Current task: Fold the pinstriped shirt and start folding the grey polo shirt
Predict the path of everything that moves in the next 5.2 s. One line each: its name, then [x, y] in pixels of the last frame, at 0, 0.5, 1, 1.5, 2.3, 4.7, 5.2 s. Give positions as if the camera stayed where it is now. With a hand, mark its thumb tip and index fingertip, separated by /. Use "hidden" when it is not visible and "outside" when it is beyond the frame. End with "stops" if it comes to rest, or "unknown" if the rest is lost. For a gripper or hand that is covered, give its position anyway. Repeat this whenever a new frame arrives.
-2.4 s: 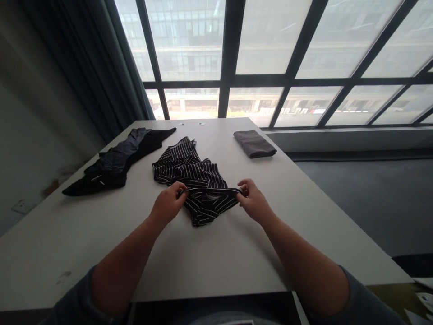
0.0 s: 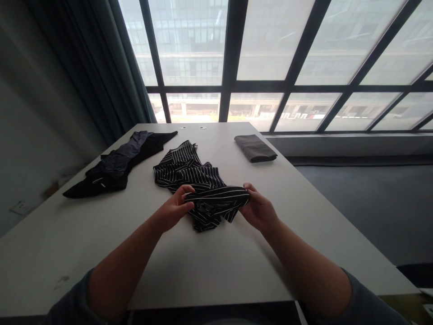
black pinstriped shirt: [200, 185] [198, 184] [198, 185] [198, 186] [197, 180] [216, 150] [212, 194]
left hand: [196, 202]/[194, 193] [191, 194]/[195, 191] [188, 195]/[193, 184] [185, 213]/[195, 209] [192, 195]/[188, 177] unknown
right hand: [246, 190]/[244, 190] [233, 194]/[235, 195] [236, 193]/[237, 192] [241, 200]/[232, 202] [239, 188]/[244, 187] unknown

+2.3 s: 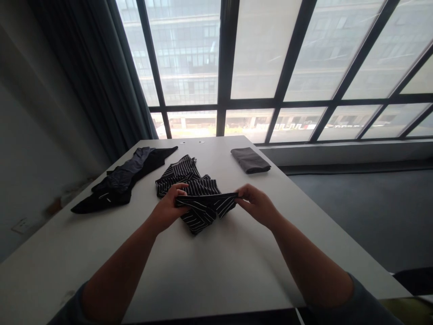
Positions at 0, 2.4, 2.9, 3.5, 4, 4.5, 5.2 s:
black pinstriped shirt: [197, 192] [209, 168] [210, 205] [211, 224] [205, 241] [205, 237] [205, 237]

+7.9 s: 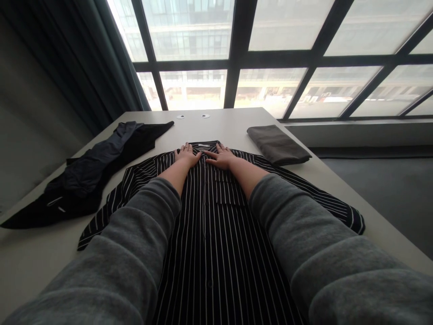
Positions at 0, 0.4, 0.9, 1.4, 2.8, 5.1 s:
left hand: [200, 151]/[190, 144] [179, 164]/[170, 155] [113, 222]/[114, 206] outside/[160, 300] [148, 226]/[147, 204] unknown
right hand: [204, 160]/[207, 150] [213, 160]/[215, 149] [306, 204]/[302, 190] [297, 303]/[277, 257] [243, 284]/[234, 242] [218, 167]/[214, 167]

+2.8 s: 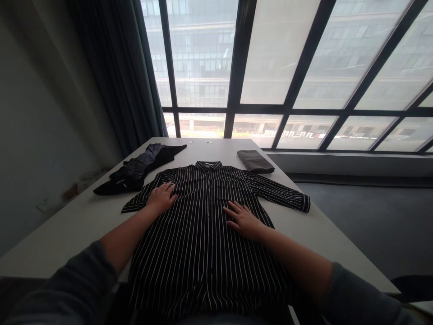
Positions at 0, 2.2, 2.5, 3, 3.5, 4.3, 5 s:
right hand: [225, 223]/[222, 208] [216, 172]/[214, 173] [219, 171]/[214, 170] [218, 167]/[217, 168] [225, 165]/[223, 165] [222, 166]/[220, 166] [215, 168]/[213, 166]

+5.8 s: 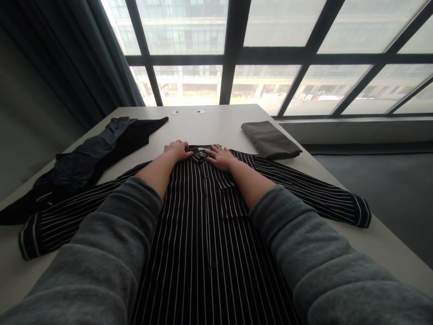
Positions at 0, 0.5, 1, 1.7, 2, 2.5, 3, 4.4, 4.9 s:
left hand: [193, 153]/[188, 150] [197, 154]/[196, 148] [190, 149]/[186, 141] [128, 194]/[133, 181] [115, 203]/[120, 188] unknown
right hand: [206, 158]/[205, 151] [209, 157]/[207, 152] [212, 154]/[211, 143] [301, 198]/[299, 184] [312, 199]/[307, 185] [315, 199]/[312, 185] [276, 184]/[277, 173] [361, 197]/[359, 205] [386, 195]/[388, 195]

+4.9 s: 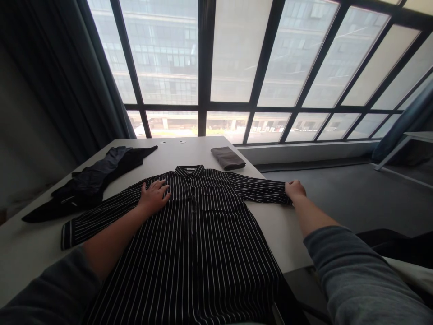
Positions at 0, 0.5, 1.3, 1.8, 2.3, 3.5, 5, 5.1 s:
left hand: [169, 193]/[169, 187] [125, 215]/[127, 207] unknown
right hand: [287, 183]/[291, 184] [279, 186]/[276, 184] [187, 190]/[190, 179] [195, 189]/[196, 182] [215, 185]/[216, 178] [161, 206]/[161, 195] [182, 192]/[184, 187] [178, 201]/[181, 190]

